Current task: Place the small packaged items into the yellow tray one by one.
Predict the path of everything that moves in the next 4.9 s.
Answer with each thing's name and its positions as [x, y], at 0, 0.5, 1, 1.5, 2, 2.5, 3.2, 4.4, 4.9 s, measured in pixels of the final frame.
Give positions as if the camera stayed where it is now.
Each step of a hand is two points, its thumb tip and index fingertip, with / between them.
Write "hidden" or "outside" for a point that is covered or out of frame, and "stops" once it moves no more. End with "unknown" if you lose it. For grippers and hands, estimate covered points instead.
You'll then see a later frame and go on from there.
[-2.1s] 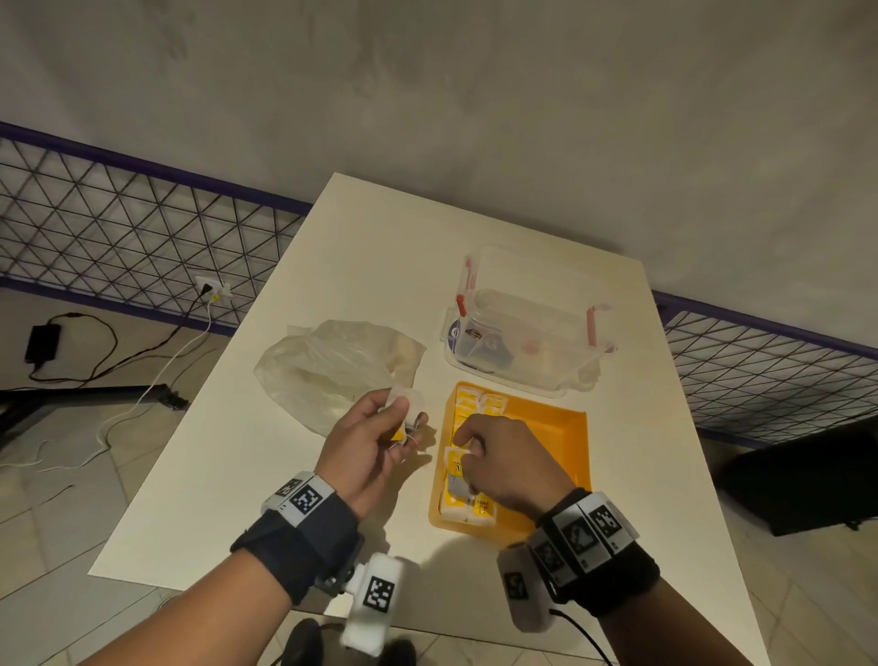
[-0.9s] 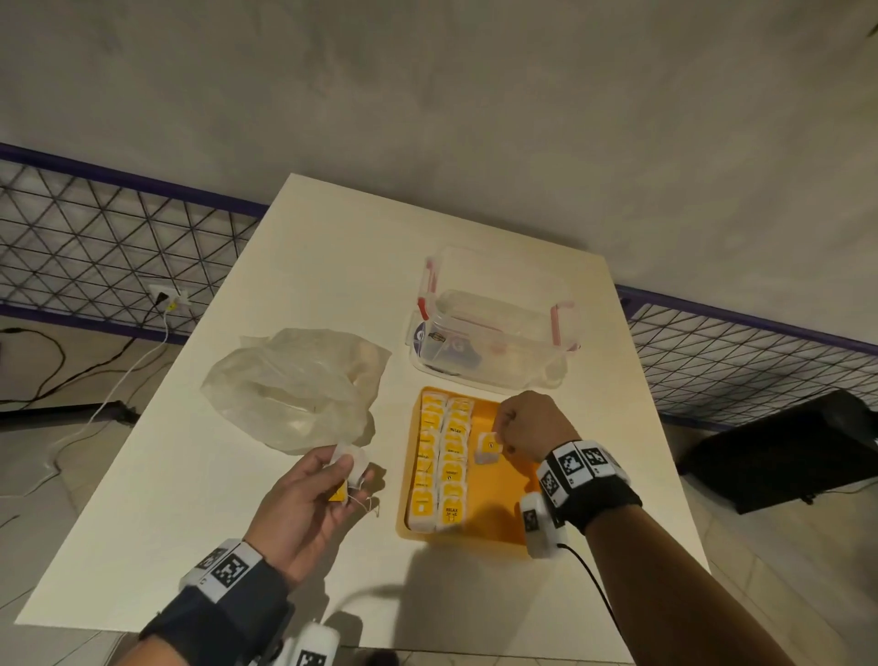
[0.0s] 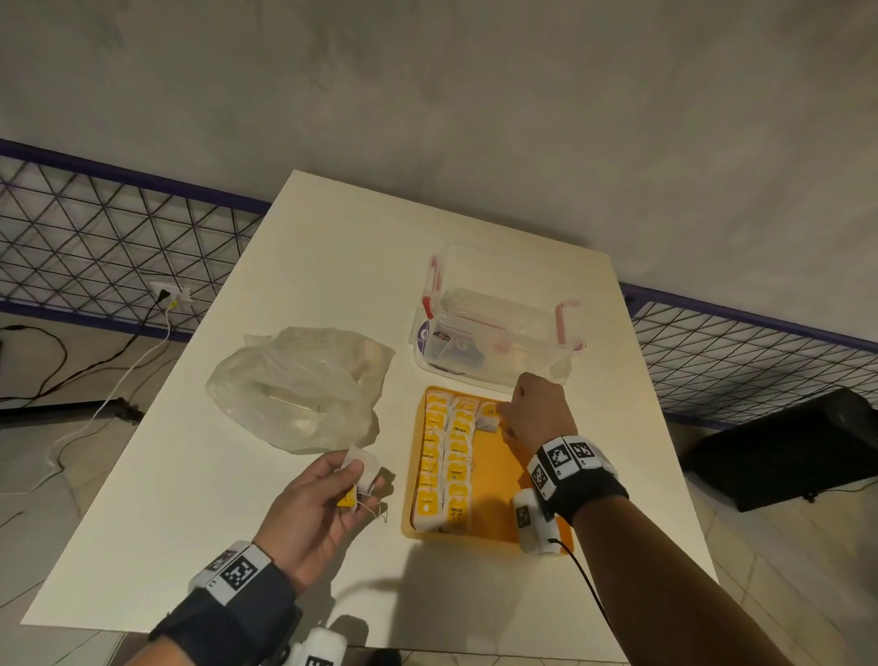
tea bag with yellow tag: [359, 470] [373, 460] [398, 470] [475, 403] [507, 418] [500, 476] [486, 426] hidden hidden
tea bag with yellow tag: hidden hidden hidden [366, 485] [356, 495] [352, 495] [352, 494] [391, 445] [493, 430]
left hand: [364, 464]/[372, 453] [377, 451]/[387, 442] [404, 447]/[415, 447] [381, 448]/[400, 457] [374, 458]/[391, 466] [369, 461]/[390, 469] [367, 462]/[386, 469] [394, 454]/[397, 444] [335, 442]/[343, 437]
right hand: [502, 406]/[513, 404] [515, 406]/[508, 408] [417, 457]/[402, 454] [491, 391]/[484, 383] [524, 403]/[509, 408] [518, 455]/[504, 465] [508, 412]/[499, 426] [401, 440]/[402, 437] [521, 416]/[504, 422]

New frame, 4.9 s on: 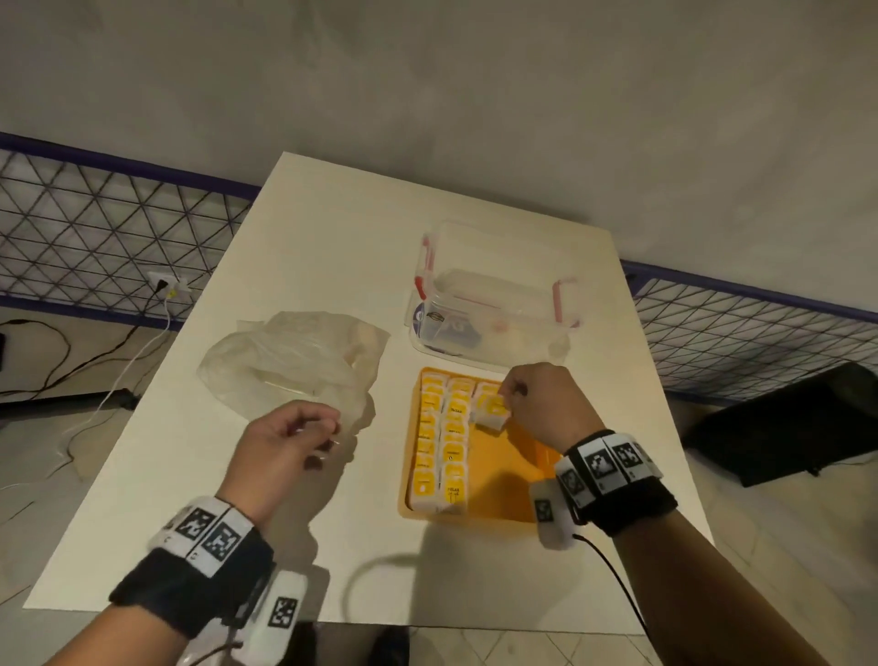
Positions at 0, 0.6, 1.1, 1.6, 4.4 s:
translucent plastic bag: [294, 364] [312, 375] [314, 391] [316, 391] [292, 350]
left hand: [329, 425]/[337, 420] [305, 427]/[325, 389] [333, 432]/[328, 421] [338, 435]/[332, 411] [279, 366]/[280, 363]
right hand: [518, 396]/[501, 402] [515, 408]/[498, 418] [511, 396]/[505, 401] [510, 403]/[513, 400] [339, 257]/[333, 270]

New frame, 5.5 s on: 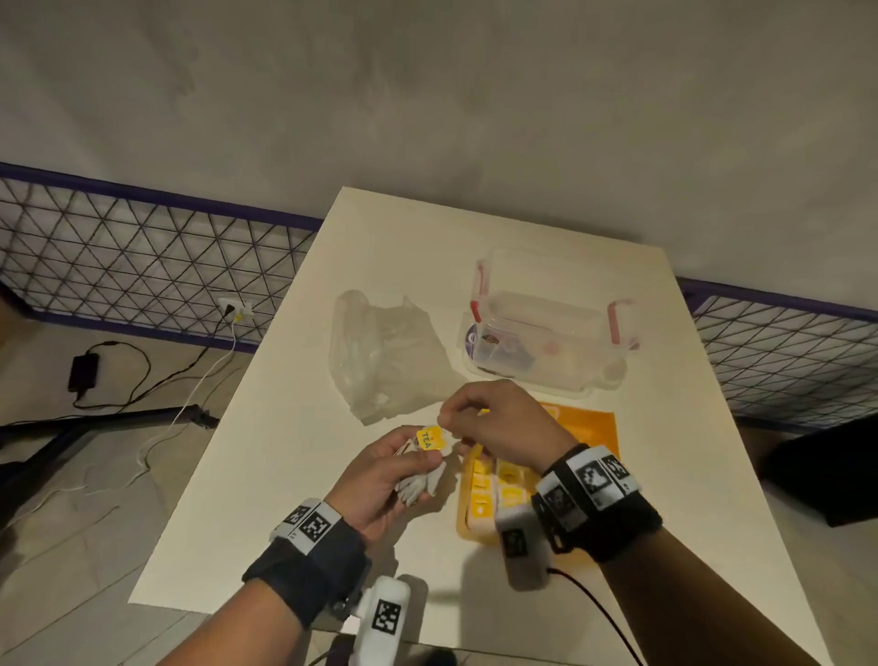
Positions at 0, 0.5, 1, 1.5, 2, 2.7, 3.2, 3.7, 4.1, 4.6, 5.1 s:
tea bag with yellow tag: [429, 442] [471, 448] [520, 412] [559, 460] [542, 454] [542, 450] hidden hidden hidden hidden [544, 449]
bunch of tea bags: [417, 477] [459, 487] [452, 490] [446, 495] [443, 497] [439, 492] [429, 475] [447, 473] [443, 468] [435, 460] [419, 469]
tea bag with yellow tag: hidden hidden hidden hidden hidden hidden hidden hidden [469, 454] [476, 457] [531, 413]
left hand: [441, 459]/[443, 438] [490, 471]/[482, 445] [474, 474]/[471, 444] [473, 481]/[462, 451] [469, 485]/[458, 454] [445, 459]/[457, 451] [426, 438]/[444, 437] [460, 481]/[462, 425] [463, 477]/[468, 426] [455, 464]/[456, 426] [437, 472]/[437, 436]
right hand: [442, 417]/[444, 422] [483, 447]/[484, 442] [541, 401]/[534, 403] [574, 443]/[566, 447] [567, 437]/[555, 445] [561, 421]/[557, 423] [458, 447]/[448, 436] [461, 442]/[450, 446] [473, 447]/[471, 442] [482, 433]/[473, 436] [546, 400]/[541, 403]

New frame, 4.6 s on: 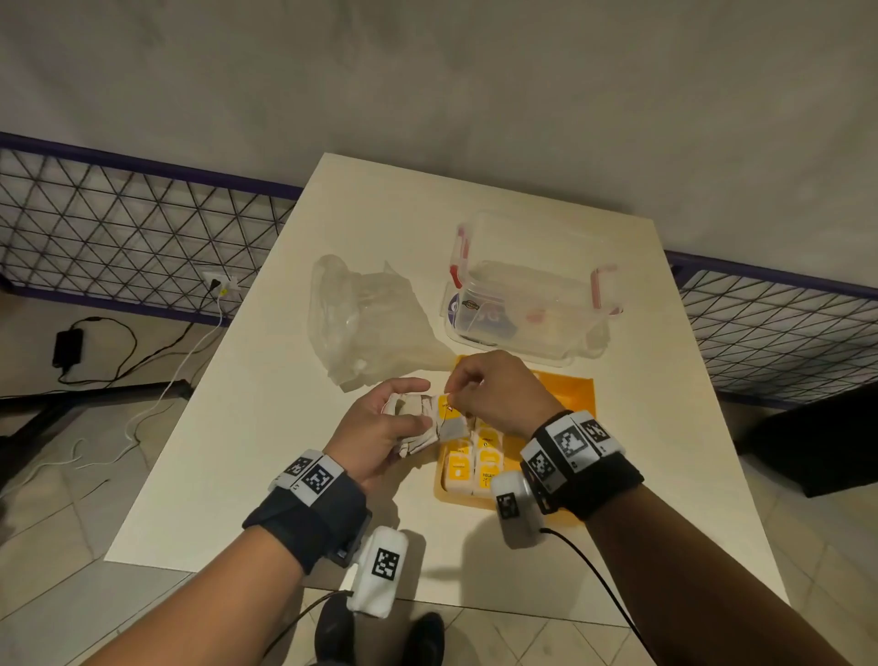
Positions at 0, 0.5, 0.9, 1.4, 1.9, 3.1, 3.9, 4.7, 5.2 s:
bunch of tea bags: [410, 422] [394, 431] [394, 436] [398, 438] [408, 437] [407, 429] [390, 434] [399, 434] [402, 435]
tea bag with yellow tag: [451, 419] [507, 376] [530, 442] [522, 431] [518, 426] hidden [515, 426] hidden hidden
tea bag with yellow tag: hidden hidden hidden hidden hidden [434, 403] [496, 372] [527, 453] [517, 435]
left hand: [431, 425]/[431, 388] [412, 433]/[413, 399] [414, 438]/[414, 405] [418, 440]/[418, 407] [426, 435]/[425, 407] [423, 413]/[425, 390] [409, 417]/[413, 400] [418, 419]/[422, 401] [421, 419]/[426, 402]
right hand: [457, 395]/[448, 398] [522, 363]/[517, 365] [553, 423]/[542, 429] [541, 413]/[530, 421] [529, 409]/[532, 410] [449, 399]/[429, 389] [516, 356]/[502, 364] [542, 427]/[530, 444] [530, 405]/[525, 419]

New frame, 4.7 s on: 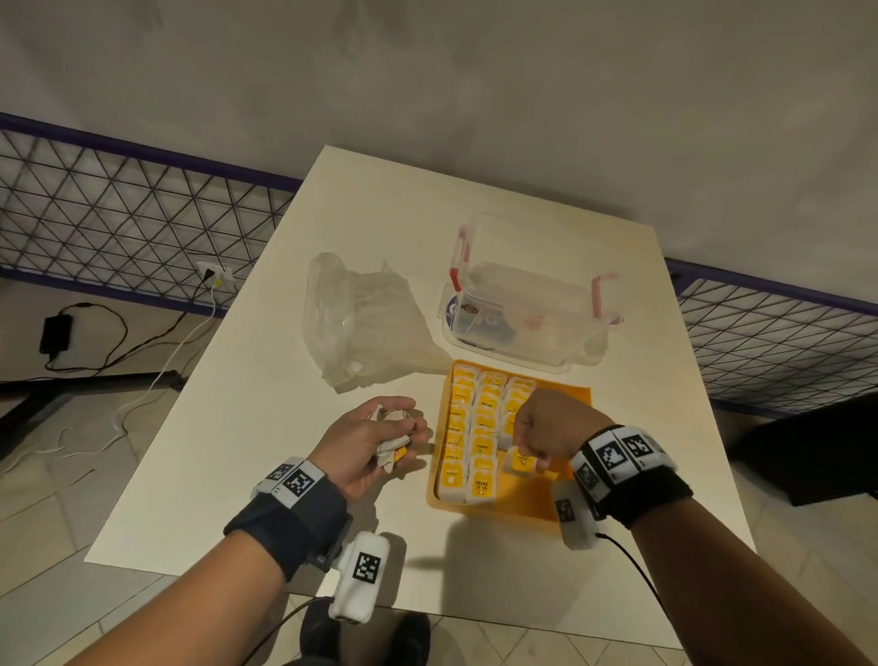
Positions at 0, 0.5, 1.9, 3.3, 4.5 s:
bunch of tea bags: [392, 439] [395, 440] [401, 442] [394, 423] [428, 449]
tea bag with yellow tag: [521, 461] [512, 443] hidden [515, 451] [515, 451]
tea bag with yellow tag: hidden hidden [430, 416] [481, 421] [472, 417]
left hand: [412, 424]/[417, 406] [416, 424]/[422, 407] [429, 414]/[445, 409] [415, 390]/[418, 389] [458, 420]/[461, 405]
right hand: [537, 436]/[525, 453] [526, 413]/[521, 427] [415, 436]/[420, 401] [485, 410]/[474, 407] [479, 405]/[482, 403]

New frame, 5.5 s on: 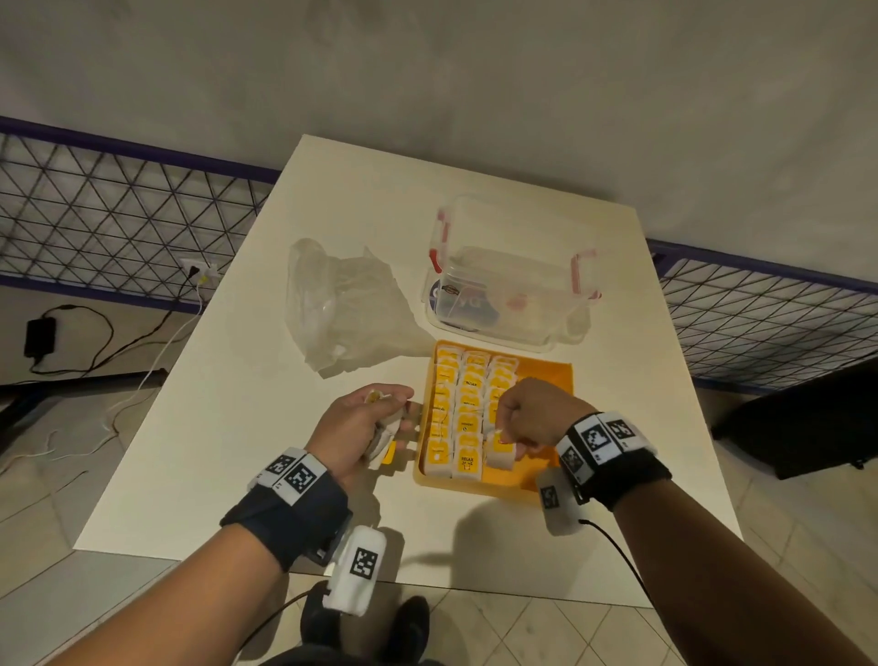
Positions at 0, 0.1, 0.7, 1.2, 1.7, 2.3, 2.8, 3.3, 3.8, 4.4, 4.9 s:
bunch of tea bags: [383, 430] [387, 431] [393, 434] [388, 431] [382, 435] [378, 445] [382, 448] [371, 416] [368, 400] [375, 400] [372, 416]
tea bag with yellow tag: [501, 450] [499, 443] [497, 432] [497, 432] [497, 432] hidden hidden hidden hidden hidden hidden
tea bag with yellow tag: hidden hidden [410, 416] [419, 403] [447, 381] [505, 455] [496, 439] hidden hidden hidden hidden
tea bag with yellow tag: hidden hidden hidden hidden hidden hidden hidden [395, 434] [417, 409] [430, 397] [495, 414]
left hand: [402, 398]/[415, 395] [395, 390]/[415, 397] [387, 373]/[428, 386] [414, 399]/[428, 392] [402, 387]/[421, 388] [399, 399]/[415, 400] [401, 405]/[418, 403] [400, 405]/[407, 382] [404, 392]/[410, 385] [412, 396]/[416, 382] [391, 403]/[408, 384]
right hand: [513, 436]/[507, 438] [510, 425]/[505, 429] [450, 386]/[459, 389] [433, 390]/[425, 381] [451, 375]/[455, 373] [510, 443]/[506, 437] [499, 427]/[508, 422] [414, 435]/[426, 439] [426, 399]/[431, 402] [440, 385]/[442, 384] [506, 404]/[508, 403]

